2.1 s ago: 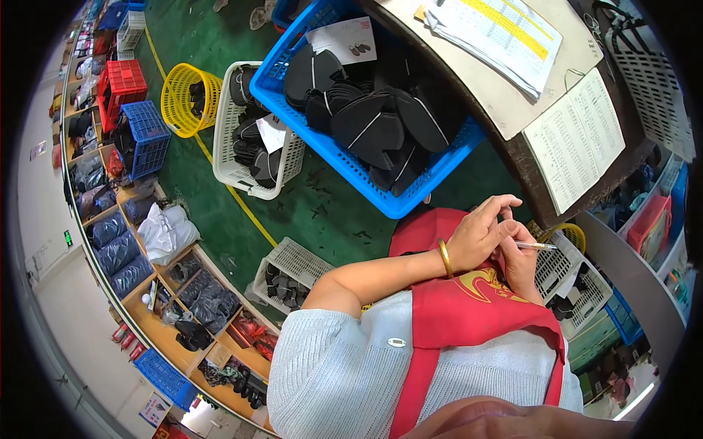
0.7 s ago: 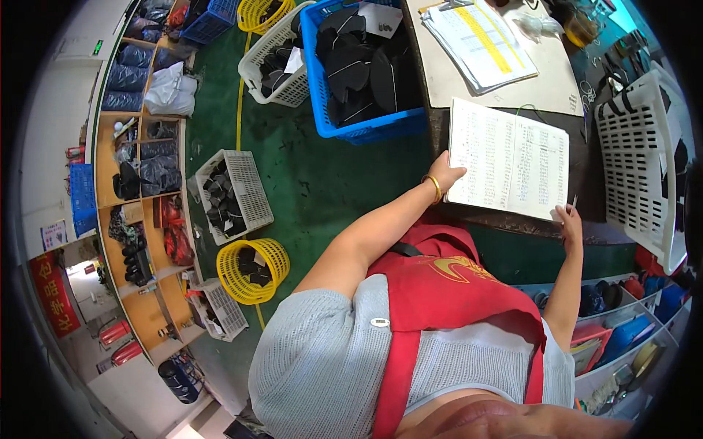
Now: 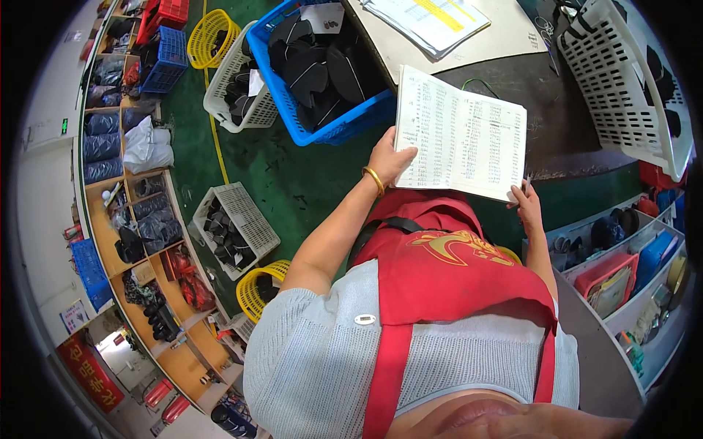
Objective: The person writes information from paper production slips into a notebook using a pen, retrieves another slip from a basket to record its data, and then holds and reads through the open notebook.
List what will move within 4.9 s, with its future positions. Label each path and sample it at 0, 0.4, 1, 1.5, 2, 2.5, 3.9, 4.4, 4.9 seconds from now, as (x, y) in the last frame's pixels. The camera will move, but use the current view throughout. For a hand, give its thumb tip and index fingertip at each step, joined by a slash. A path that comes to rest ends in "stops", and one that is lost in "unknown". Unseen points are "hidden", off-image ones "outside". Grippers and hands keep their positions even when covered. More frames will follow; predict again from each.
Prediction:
open handwritten notebook: (459, 136) (461, 139) (474, 142) (466, 139) (465, 139) stops
left hand: (415, 149)/(409, 133) (420, 150)/(414, 133) (451, 156)/(451, 143) (443, 152)/(444, 144) (435, 147)/(434, 139) (431, 147)/(430, 140) (417, 143)/(415, 134) stops
right hand: (514, 187)/(513, 178) (521, 180)/(516, 178) (515, 172)/(511, 166) (514, 174)/(509, 169) (522, 182)/(511, 184) (518, 171)/(508, 173) (509, 195)/(508, 189) stops

